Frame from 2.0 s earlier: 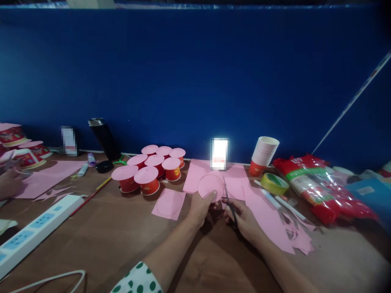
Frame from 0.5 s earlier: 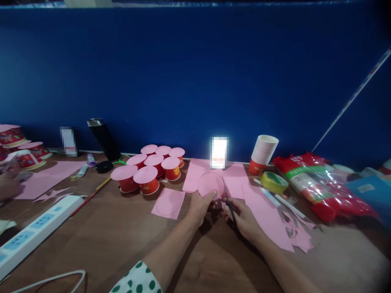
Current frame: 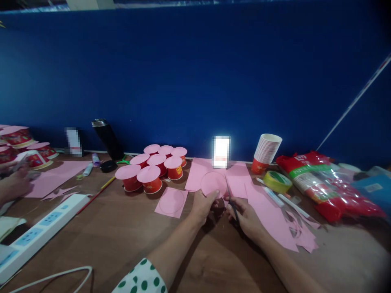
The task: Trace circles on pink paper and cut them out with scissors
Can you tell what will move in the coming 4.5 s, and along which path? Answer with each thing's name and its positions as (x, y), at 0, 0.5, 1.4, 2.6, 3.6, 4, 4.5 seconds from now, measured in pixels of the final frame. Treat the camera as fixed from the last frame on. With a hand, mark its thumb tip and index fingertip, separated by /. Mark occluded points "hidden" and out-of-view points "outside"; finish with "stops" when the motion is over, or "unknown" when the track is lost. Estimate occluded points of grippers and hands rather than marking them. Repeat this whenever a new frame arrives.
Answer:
pink paper circle: (214, 185) (214, 185) (212, 183) (204, 181) (208, 182) (211, 182) (212, 182)
left hand: (220, 189)/(218, 196) (219, 189)/(218, 196) (218, 188)/(217, 193) (210, 184)/(208, 188) (213, 186)/(213, 188) (215, 187)/(212, 189) (217, 187)/(214, 190)

